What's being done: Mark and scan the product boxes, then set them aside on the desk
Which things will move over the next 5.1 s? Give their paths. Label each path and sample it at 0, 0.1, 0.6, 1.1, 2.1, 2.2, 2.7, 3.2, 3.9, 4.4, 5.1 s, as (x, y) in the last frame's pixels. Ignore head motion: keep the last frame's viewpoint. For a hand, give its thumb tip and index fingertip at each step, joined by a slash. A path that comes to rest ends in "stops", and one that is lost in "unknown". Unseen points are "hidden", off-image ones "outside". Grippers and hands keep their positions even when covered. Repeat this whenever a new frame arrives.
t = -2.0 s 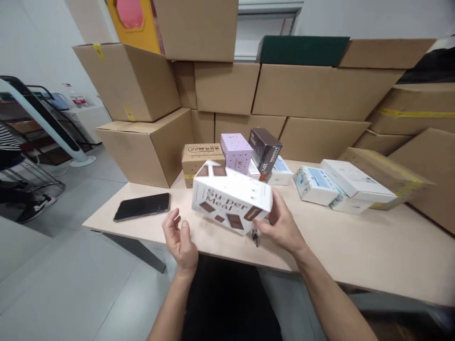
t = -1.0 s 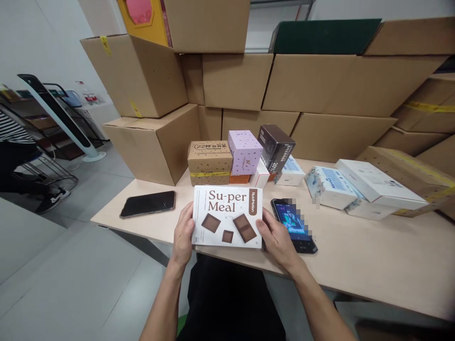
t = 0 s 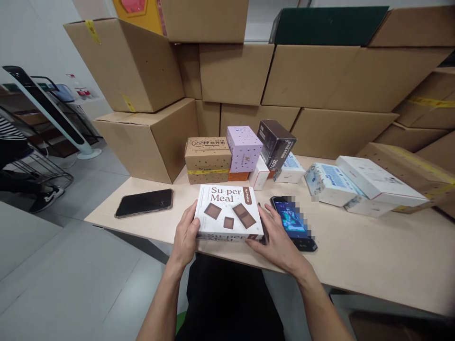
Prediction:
ballpoint pen: (262, 242) (262, 242) (262, 242) (262, 242) (262, 242) (262, 242) (262, 242) (262, 242) (262, 242) (261, 227) (319, 221)
left hand: (197, 217)/(199, 199) (198, 217)/(199, 199) (198, 218)/(198, 199) (198, 218)/(196, 197) (193, 235)/(189, 204) (199, 235)/(191, 204) (192, 221)/(191, 200) (196, 207)/(198, 197) (197, 207)/(197, 198) (190, 210)/(195, 202) (198, 230)/(205, 219)
right hand: (248, 238)/(253, 203) (248, 238)/(254, 203) (248, 237)/(255, 202) (249, 236)/(257, 201) (254, 231)/(254, 202) (256, 227)/(255, 199) (267, 226)/(256, 197) (252, 203)/(244, 197) (267, 204)/(260, 202) (268, 223)/(259, 226) (290, 206)/(293, 206)

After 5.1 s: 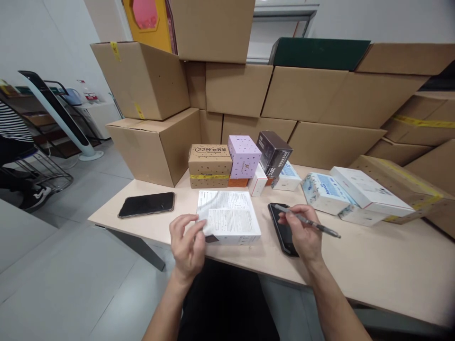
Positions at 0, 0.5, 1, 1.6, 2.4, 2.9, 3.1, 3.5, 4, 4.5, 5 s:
ballpoint pen: (312, 224) (278, 203) (263, 200) (260, 200) (264, 200) (263, 227) (257, 226) (257, 236) stops
black handheld scanner: (286, 229) (286, 229) (286, 229) (286, 229) (286, 229) (286, 229) (286, 229) (283, 226) (283, 229) (276, 223) (254, 222)
left hand: (200, 231)/(207, 220) (252, 237)/(242, 216) (251, 235)/(241, 218) (252, 235)/(241, 218) (251, 235)/(241, 218) (248, 230)/(239, 213) (247, 230)/(239, 213) (248, 229)/(239, 212) (244, 242)/(251, 231) (240, 234)/(246, 219) (239, 231)/(241, 209)
right hand: (286, 211)/(289, 211) (258, 197)/(255, 196) (247, 198)/(246, 202) (245, 199)/(245, 204) (249, 196)/(248, 201) (274, 228)/(259, 211) (262, 225)/(250, 212) (276, 228)/(291, 211) (279, 235)/(297, 221) (269, 237)/(297, 217) (250, 237)/(275, 215)

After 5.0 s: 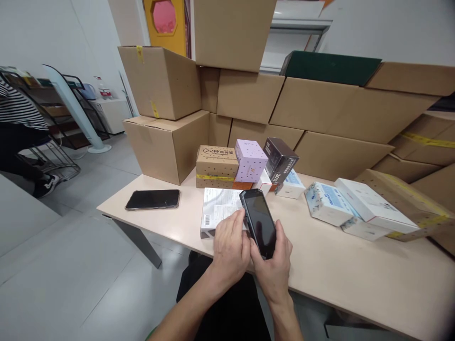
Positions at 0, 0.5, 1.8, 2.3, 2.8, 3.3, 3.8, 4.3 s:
black handheld scanner: (259, 223) (259, 222) (263, 221) (273, 221) (290, 232) (286, 232) (291, 233) (291, 233)
left hand: (242, 232)/(245, 211) (242, 232)/(246, 211) (245, 232)/(245, 211) (246, 233)/(246, 212) (245, 233)/(251, 222) (245, 235)/(252, 223) (199, 213)/(199, 208) (200, 219)/(198, 203)
right hand: (252, 239)/(278, 220) (253, 239)/(279, 219) (254, 237)/(282, 218) (264, 237)/(295, 219) (284, 241)/(307, 228) (279, 240)/(299, 229) (263, 225)/(259, 224) (261, 231)/(261, 220)

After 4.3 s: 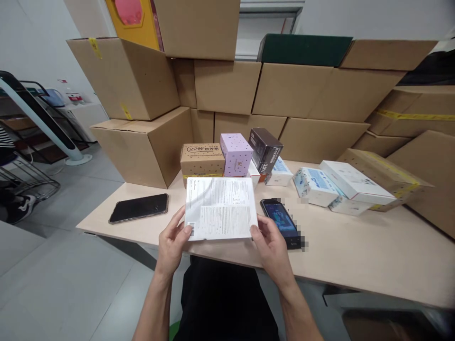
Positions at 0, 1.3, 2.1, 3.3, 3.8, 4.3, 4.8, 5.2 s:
white Super Meal box: (221, 208) (341, 164) (346, 167) stops
Manhua tissue pack: (279, 172) (279, 172) (275, 172) (221, 211) (222, 213) (221, 213) (224, 206) (225, 208)
left hand: (189, 223)/(186, 206) (222, 226)/(224, 218) (224, 228)/(228, 221) (189, 207)/(193, 201) (200, 209)/(201, 203) (199, 209)/(200, 203) (204, 216)/(201, 202) (205, 221)/(199, 205)
right hand: (252, 226)/(251, 214) (328, 175)/(372, 170) (267, 172)/(281, 165) (244, 223)/(241, 194) (240, 224)/(237, 200) (239, 222)/(237, 198) (243, 217)/(245, 188) (243, 220)/(241, 197)

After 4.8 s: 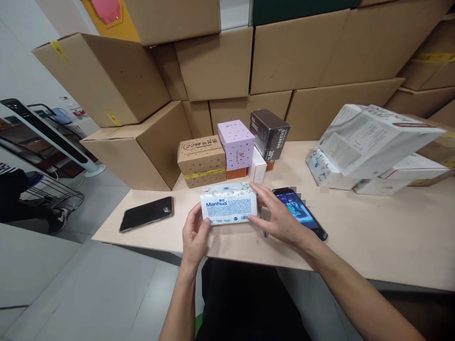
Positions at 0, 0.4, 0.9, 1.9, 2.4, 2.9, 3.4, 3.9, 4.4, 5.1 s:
ballpoint pen: (263, 220) (263, 220) (263, 220) (261, 215) (281, 204) (261, 197) (253, 200) (248, 202) (249, 202) (276, 213)
left hand: (209, 218)/(204, 203) (211, 222)/(202, 206) (209, 224)/(204, 202) (207, 224)/(209, 211) (222, 229)/(224, 215) (239, 227)/(238, 209) (237, 226)/(234, 211) stops
right hand: (251, 215)/(249, 183) (251, 218)/(246, 193) (252, 214)/(247, 193) (263, 212)/(260, 217) (273, 200)/(271, 201) (241, 195)/(241, 195) (240, 199)/(240, 206) (238, 200)/(238, 207) (238, 199)/(238, 206) (267, 202)/(261, 191)

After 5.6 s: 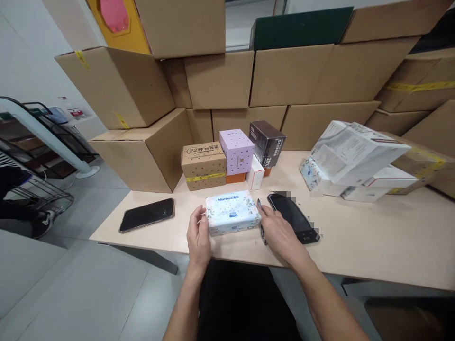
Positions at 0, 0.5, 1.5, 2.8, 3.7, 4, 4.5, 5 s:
black handheld scanner: (294, 217) (294, 217) (287, 213) (251, 225) (250, 224) (251, 224) (249, 223) (278, 216)
Manhua tissue pack: (232, 211) (230, 211) (231, 209) (225, 211) (225, 211) (225, 211) (223, 211) (235, 212)
left hand: (203, 217)/(203, 207) (207, 216)/(207, 208) (211, 216)/(206, 205) (234, 238)/(229, 216) (240, 235)/(232, 212) (239, 235)/(232, 212) (235, 236)/(230, 214) (205, 221)/(203, 211)
right hand: (271, 221)/(254, 207) (256, 206)/(246, 203) (276, 214)/(286, 195) (249, 240)/(268, 211) (248, 240)/(265, 210) (248, 238)/(267, 209) (247, 237)/(265, 208) (271, 228)/(293, 203)

